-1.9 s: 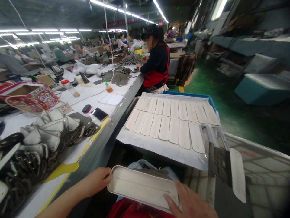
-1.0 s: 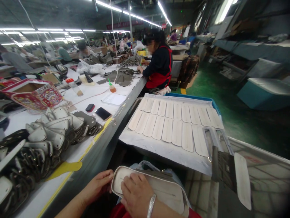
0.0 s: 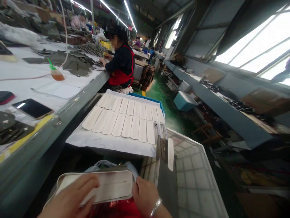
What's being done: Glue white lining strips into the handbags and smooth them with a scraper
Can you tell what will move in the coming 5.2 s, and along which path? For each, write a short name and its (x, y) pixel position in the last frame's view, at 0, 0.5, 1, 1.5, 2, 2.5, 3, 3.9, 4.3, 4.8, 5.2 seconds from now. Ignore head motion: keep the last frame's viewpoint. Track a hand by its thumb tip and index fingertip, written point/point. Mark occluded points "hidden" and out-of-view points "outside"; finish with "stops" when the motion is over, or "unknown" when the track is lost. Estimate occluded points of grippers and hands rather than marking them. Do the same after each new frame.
grey handbag with white lining strip: (96, 188) (96, 188) (97, 189) (89, 188) (90, 188) (90, 186) (92, 185) (90, 189) (91, 189) (92, 188) (96, 186)
left hand: (94, 196)/(99, 186) (127, 168)/(123, 174) (126, 176)/(129, 173) (122, 202)/(129, 191) (117, 205)/(129, 179) (118, 197)/(131, 176) (126, 195)/(130, 189) (125, 196)/(132, 189) (124, 195)/(131, 195) (127, 179)/(133, 167) (130, 169)/(129, 173)
right hand: (135, 182)/(135, 187) (135, 181)/(133, 185) (135, 175)/(134, 186) (133, 173)/(134, 185) (134, 177)/(136, 186) (133, 178)/(135, 184) (134, 180)/(137, 186) (131, 172)/(130, 173) (135, 174)/(136, 174) (134, 180)/(135, 184) (133, 174)/(136, 180)

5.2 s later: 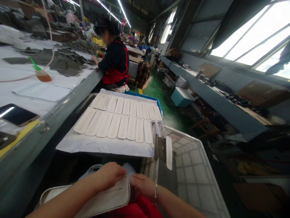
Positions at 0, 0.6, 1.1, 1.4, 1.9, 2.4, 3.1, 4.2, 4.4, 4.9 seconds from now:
left hand: (124, 176)/(124, 180) (124, 179)/(124, 181) (123, 182)/(124, 184) (120, 201)/(125, 184) (122, 193)/(127, 182) (119, 175)/(126, 180) (120, 180)/(127, 181) (119, 184)/(126, 180) (118, 183)/(126, 179) (94, 156)/(103, 148)
right hand: (128, 180)/(131, 186) (127, 189)/(130, 196) (129, 190)/(132, 198) (131, 191)/(132, 198) (128, 189)/(131, 195) (128, 187)/(131, 189) (127, 188)/(126, 193) (126, 182)/(127, 189) (124, 185)/(129, 189) (121, 180)/(128, 187)

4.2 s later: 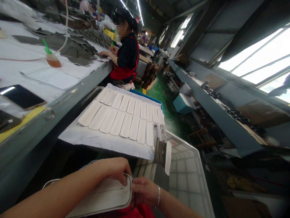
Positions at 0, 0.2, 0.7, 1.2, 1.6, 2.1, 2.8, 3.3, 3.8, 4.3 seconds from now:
grey handbag with white lining strip: (90, 197) (89, 196) (91, 191) (93, 193) (86, 190) (97, 202) (96, 198) (95, 202) (95, 199) (94, 198)
left hand: (124, 185)/(130, 181) (124, 184)/(130, 181) (105, 154)/(111, 146) (47, 196)/(64, 177) (43, 193)/(59, 176) (115, 185)/(126, 186) (119, 183)/(125, 185) unknown
right hand: (132, 184)/(131, 191) (129, 187)/(132, 191) (127, 182)/(131, 189) (126, 185)/(130, 192) (124, 184)/(129, 190) (130, 180)/(129, 181) (127, 181)/(127, 180) (127, 186)/(128, 183) (121, 183)/(121, 175) (113, 182)/(107, 180)

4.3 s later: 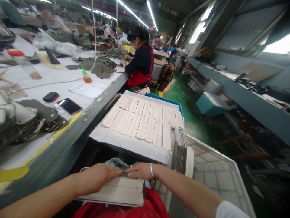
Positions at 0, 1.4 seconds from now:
left hand: (108, 179)/(124, 173) (77, 183)/(94, 172)
right hand: (128, 176)/(123, 174) (111, 173)/(108, 170)

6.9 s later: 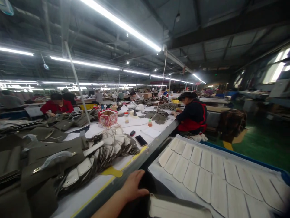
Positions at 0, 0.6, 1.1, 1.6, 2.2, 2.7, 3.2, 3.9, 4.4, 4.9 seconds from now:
grey handbag with white lining strip: (179, 208) (191, 212) (203, 216) (204, 216) (200, 211) (202, 211) (204, 213) outside (188, 216) outside
yellow plastic scraper: (112, 172) (168, 199) outside outside (220, 209) outside outside outside outside outside

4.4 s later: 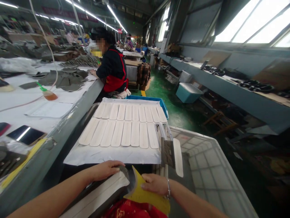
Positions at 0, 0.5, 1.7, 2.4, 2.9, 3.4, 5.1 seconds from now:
grey handbag with white lining strip: (95, 197) (102, 195) (89, 200) (79, 208) (82, 212) (70, 204) (94, 196)
yellow plastic scraper: (146, 193) (138, 184) hidden hidden (128, 150) (114, 151) (63, 204)
left hand: (120, 170)/(125, 167) (116, 207)/(118, 165) (122, 192)/(116, 161) (117, 195)/(117, 168) (115, 201)/(116, 169) (99, 192)/(102, 170) outside
right hand: (142, 186)/(142, 187) (135, 186)/(135, 181) unknown

